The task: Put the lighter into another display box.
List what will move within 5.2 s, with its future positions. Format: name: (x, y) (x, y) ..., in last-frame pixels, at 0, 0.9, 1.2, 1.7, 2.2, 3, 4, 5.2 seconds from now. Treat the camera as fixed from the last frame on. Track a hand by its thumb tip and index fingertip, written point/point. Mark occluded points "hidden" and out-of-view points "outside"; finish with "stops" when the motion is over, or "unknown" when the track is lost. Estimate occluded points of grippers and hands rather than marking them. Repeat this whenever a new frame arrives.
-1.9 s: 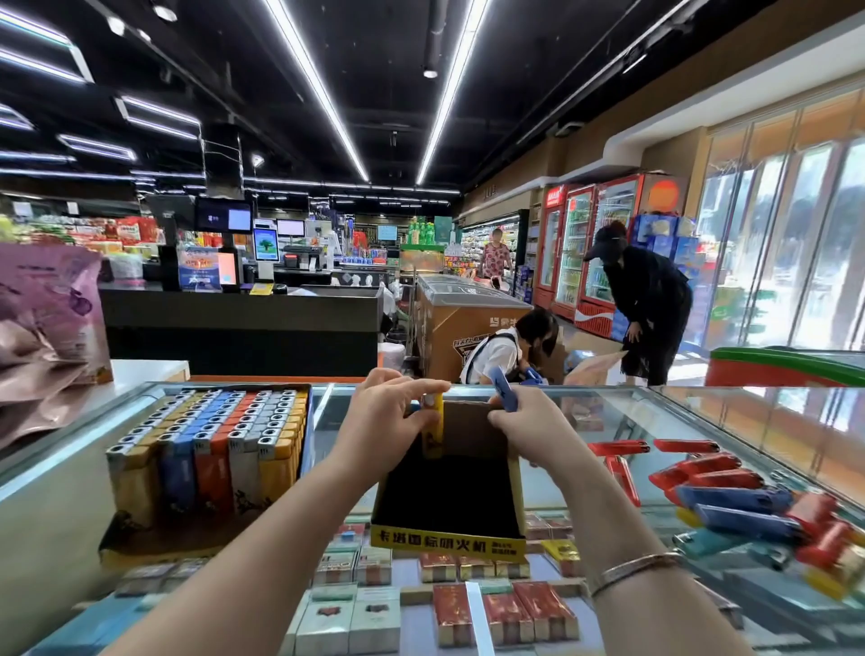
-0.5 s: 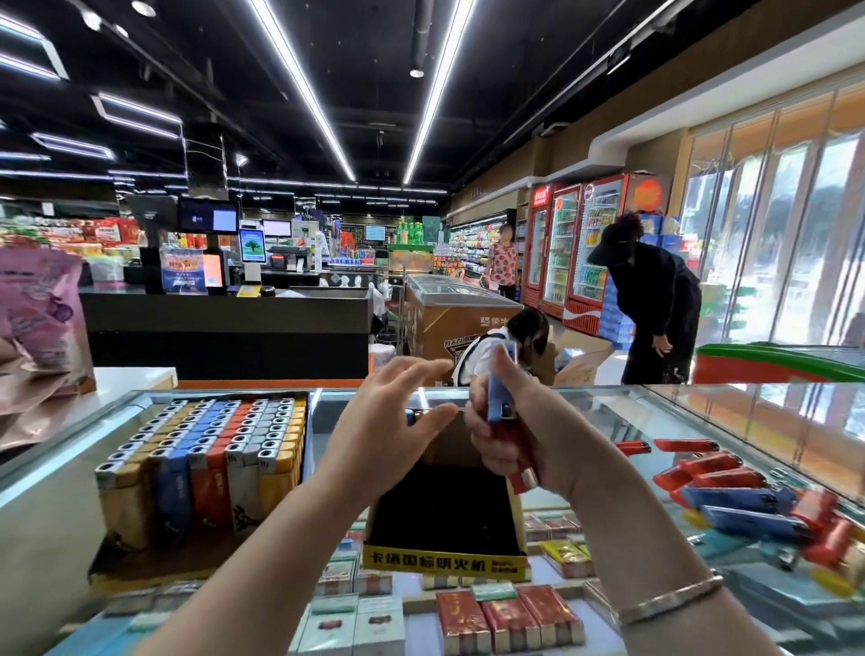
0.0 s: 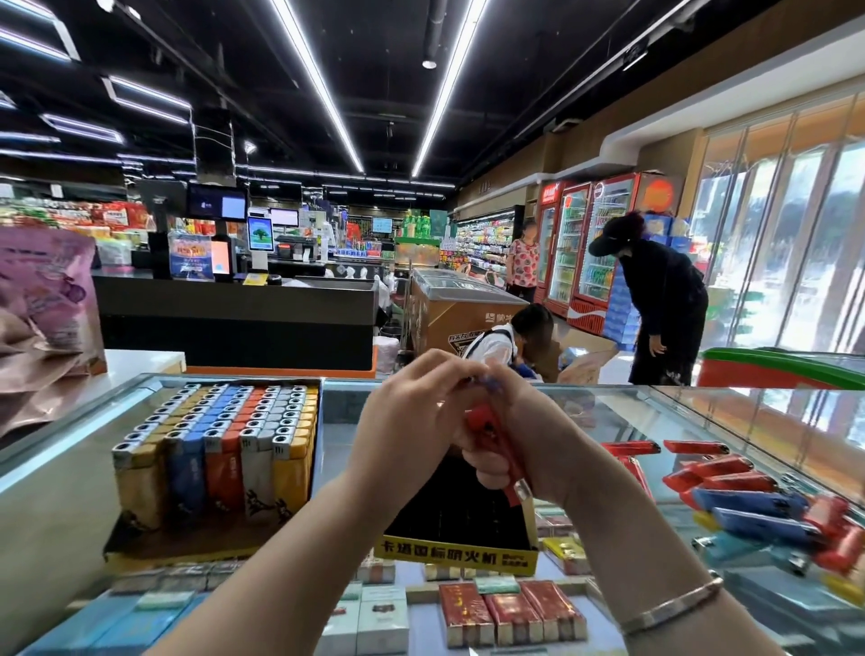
yellow and black cardboard display box: (457, 503) (457, 503) (452, 486) (451, 485) (445, 482) (440, 482) (446, 490) (446, 487)
blue lighter: (487, 383) (412, 432) (417, 429) (417, 428) (411, 426) (407, 425) hidden hidden
red lighter: (497, 453) (543, 436) (535, 410) (517, 417) (515, 419) (520, 429) (475, 385) (445, 429)
left hand: (480, 385)/(488, 365) (425, 399)/(408, 415) (431, 407)/(428, 396) (431, 409)/(435, 394) (416, 393)/(414, 389) (397, 416)/(418, 396) (452, 376)/(450, 363) (439, 408)/(460, 391)
right hand: (481, 351)/(452, 418) (523, 359)/(508, 395) (502, 395)/(505, 403) (499, 428)/(486, 407) (498, 429)/(483, 409) (493, 421)/(486, 407) (476, 378)/(481, 370) (504, 435)/(471, 409)

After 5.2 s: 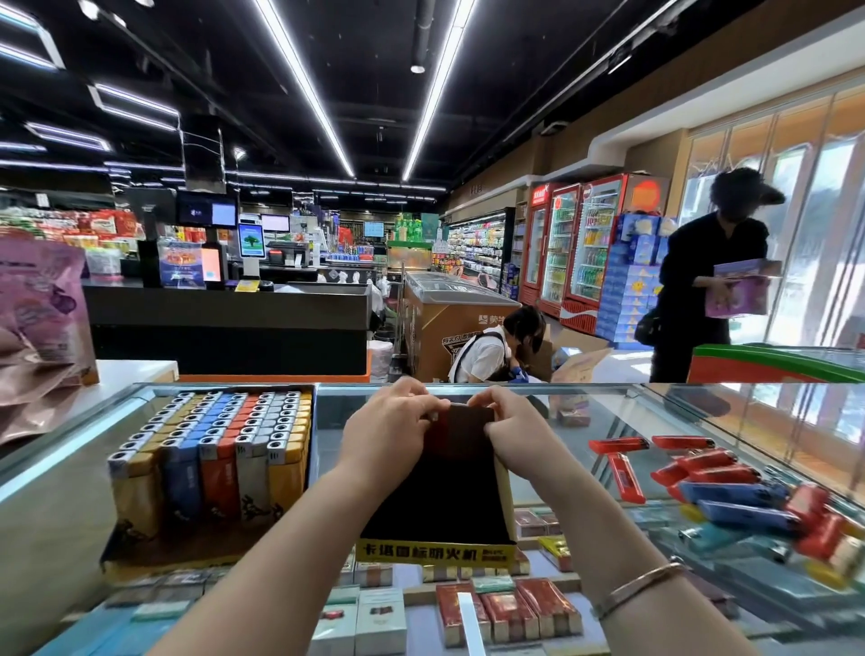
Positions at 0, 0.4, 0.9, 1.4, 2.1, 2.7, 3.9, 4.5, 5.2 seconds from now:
yellow and black cardboard display box: (439, 487) (458, 498) (458, 498) (458, 498) (458, 498) (458, 498) (458, 498) (459, 497) (482, 497)
red lighter: (438, 430) (438, 434) (442, 439) (448, 444) (448, 444) (449, 441) stops
blue lighter: (747, 518) (747, 518) (747, 518) (700, 486) (641, 446) (538, 357) (466, 388) (416, 404) (425, 435)
teal lighter: hidden hidden hidden hidden (601, 465) (528, 408) (533, 426) (524, 439) hidden
blue lighter: (731, 494) (731, 494) (731, 494) (694, 478) (647, 458) (528, 355) (557, 376) (515, 386) (520, 389)
blue lighter: hidden hidden hidden hidden (626, 432) (545, 339) (564, 364) (507, 366) (513, 370)
left hand: (431, 410)/(451, 392) (437, 407)/(444, 395) (436, 411)/(439, 408) (439, 418)/(444, 411) (437, 417)/(444, 412) (451, 421)/(446, 412) (445, 386)/(440, 369) (402, 371)/(412, 354) (426, 405)/(444, 396)
right hand: (495, 434)/(463, 410) (499, 391)/(486, 383) (684, 463)/(676, 466) (693, 487)/(647, 460) (659, 488)/(648, 465) (501, 380)/(512, 362) (519, 411)/(525, 391) (490, 416)/(493, 387) (511, 413)/(512, 386)

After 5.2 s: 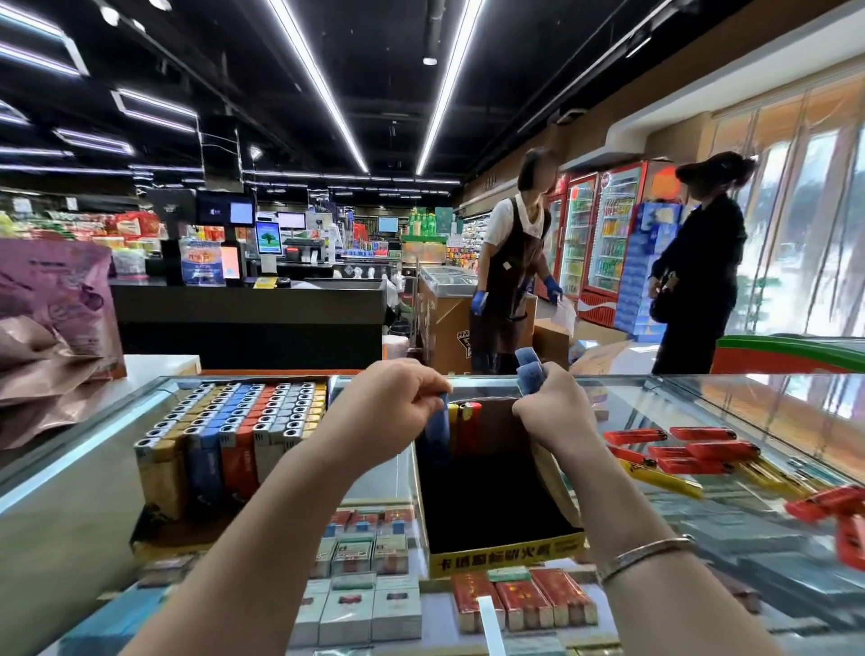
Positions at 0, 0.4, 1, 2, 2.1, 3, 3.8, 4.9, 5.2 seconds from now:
yellow and black cardboard display box: (495, 487) (478, 477) (467, 478) (466, 483) (466, 483) (458, 476) (453, 474) (461, 487) (461, 487)
red lighter: hidden hidden hidden (473, 378) (465, 370) (458, 428) (455, 424) hidden hidden
blue lighter: (531, 379) (531, 378) (529, 380) (528, 358) (527, 356) (517, 385) (517, 385) (541, 360) (527, 359)
blue lighter: (526, 361) (527, 359) (523, 362) (536, 348) (535, 343) (509, 367) (509, 368) (550, 347) (518, 343)
left hand: (438, 395)/(456, 386) (428, 407)/(447, 399) (423, 417)/(425, 409) (484, 395)/(486, 365) (461, 372)/(463, 349) (457, 402)/(468, 381) (457, 404)/(471, 392) (498, 413)/(492, 373) (500, 402)/(491, 365)
right hand: (524, 404)/(525, 377) (524, 404)/(526, 377) (521, 408)/(521, 381) (483, 365)/(487, 367) (479, 368)/(488, 367) (502, 413)/(503, 385) (504, 416)/(499, 393) (499, 339)/(500, 353) (482, 351)/(478, 352)

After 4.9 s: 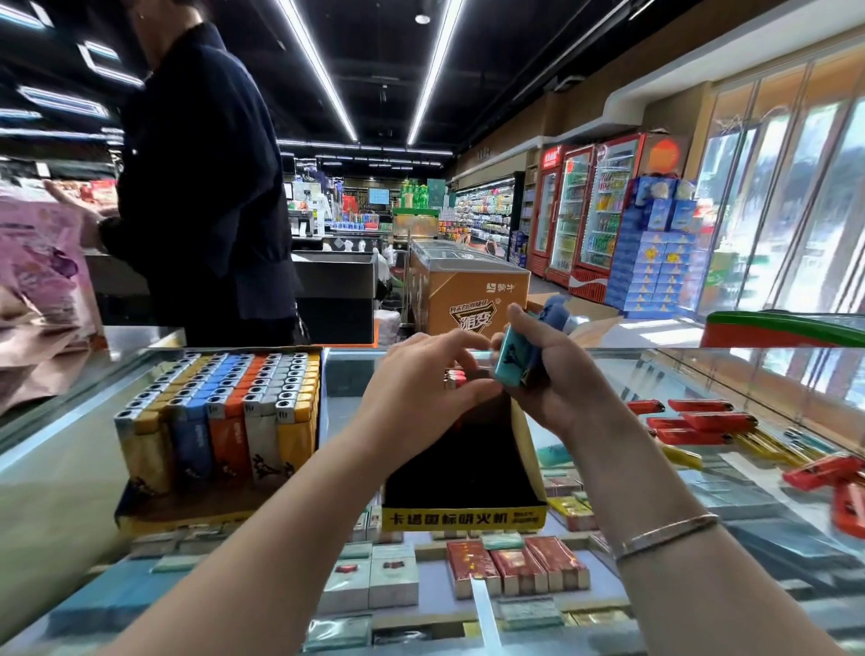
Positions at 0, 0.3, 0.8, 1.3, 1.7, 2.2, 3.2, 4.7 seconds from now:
teal lighter: (514, 356) (496, 366) (468, 389) (478, 392) (482, 399) (483, 402) (479, 390) (491, 401)
blue lighter: (546, 329) (533, 326) (503, 329) (544, 350) (540, 352) (535, 351) (529, 350) (524, 335)
blue lighter: (556, 315) (524, 310) (488, 314) (531, 338) (525, 339) (520, 340) (513, 340) (545, 311)
left hand: (502, 383)/(495, 342) (504, 372)/(495, 333) (475, 362)/(469, 336) (485, 386)/(486, 369) (485, 373)/(495, 365) (481, 365)/(482, 362) (465, 358)/(469, 348) (510, 356)/(503, 333)
right hand: (503, 306)/(502, 322) (486, 318)/(481, 320) (456, 327)/(464, 348) (496, 357)/(504, 358) (490, 363)/(499, 362) (487, 359)/(495, 362) (486, 363)/(494, 364) (509, 290)/(477, 311)

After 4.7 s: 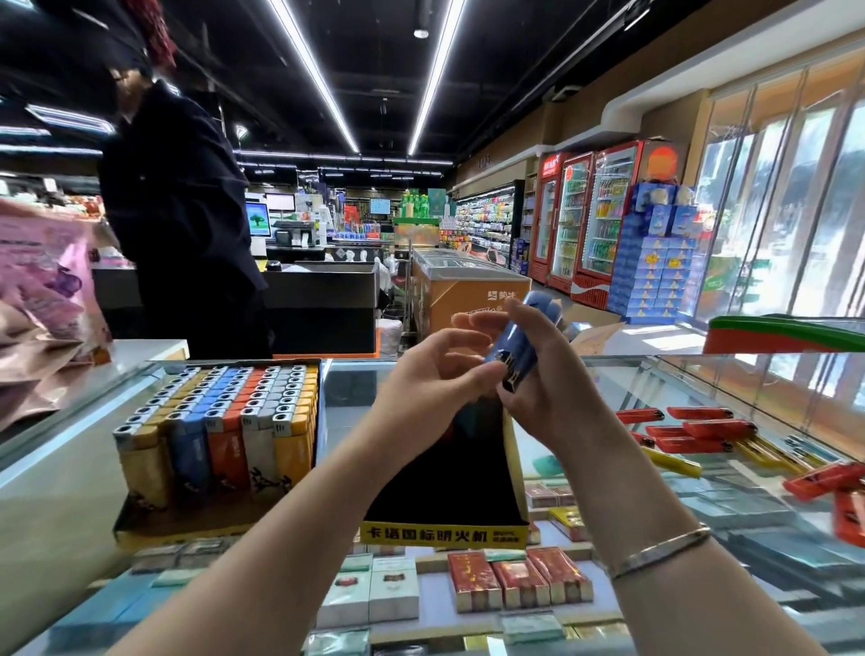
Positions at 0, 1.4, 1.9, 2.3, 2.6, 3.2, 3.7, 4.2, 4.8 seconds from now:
yellow and black cardboard display box: (449, 471) (470, 458) (461, 460) (461, 460) (461, 460) (461, 460) (461, 459) stops
blue lighter: (515, 346) (416, 419) (416, 412) (415, 417) (414, 423) (414, 423) hidden hidden hidden
blue lighter: (537, 322) (519, 370) (542, 342) (499, 355) (473, 343) (470, 366) (408, 428) (405, 427) (398, 418)
left hand: (503, 367)/(496, 344) (426, 402)/(438, 389) (413, 387)/(425, 378) (513, 391)/(508, 358) (467, 353)/(468, 340) (463, 354)/(469, 341) (434, 398)/(437, 390) (424, 405)/(416, 398) (420, 442)/(409, 352)
right hand: (501, 301)/(470, 323) (515, 395)/(501, 387) (503, 330)/(511, 360) (511, 294)/(454, 340) (507, 296)/(465, 324) (484, 349)/(479, 349) (473, 376)/(473, 372) (479, 376)/(474, 374) (551, 432)/(532, 429)

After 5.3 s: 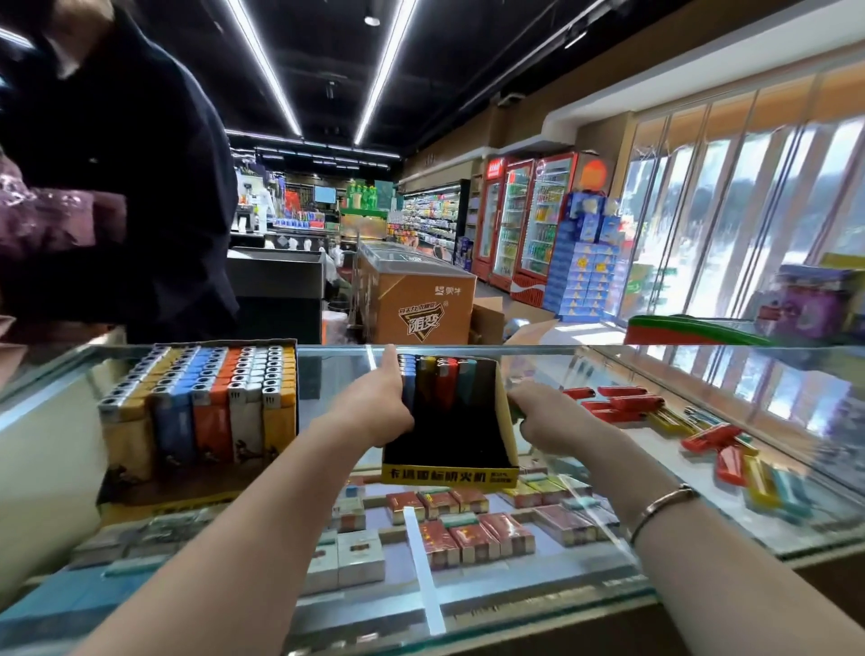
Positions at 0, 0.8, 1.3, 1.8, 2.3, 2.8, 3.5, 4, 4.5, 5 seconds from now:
red lighter: hidden (548, 405) (524, 376) (495, 339) (456, 340) (459, 365) (457, 384) (455, 390) stops
yellow lighter: hidden hidden hidden (513, 335) (486, 350) (514, 373) (504, 383) (502, 387) (505, 383) (477, 341)
teal lighter: (538, 420) (563, 408) (540, 407) (530, 317) (507, 333) (534, 347) (506, 348) (504, 348) (516, 344) (509, 337)
left hand: (409, 417)/(394, 338) (432, 411)/(412, 349) (445, 405)/(414, 344) (437, 413)/(415, 345) (454, 352)/(452, 334) (449, 353)/(458, 333) (456, 362)/(461, 350) (458, 369)/(468, 358) (454, 384)/(470, 344) (481, 364)/(469, 342)
right hand: (526, 419)/(507, 420) (578, 415)/(570, 398) (556, 410)/(526, 390) (482, 314)/(497, 304) (460, 312)/(467, 317) (500, 356)/(503, 342) (488, 373)/(474, 358) (485, 372)/(473, 357) (489, 361)/(481, 351) (488, 294)/(480, 321)

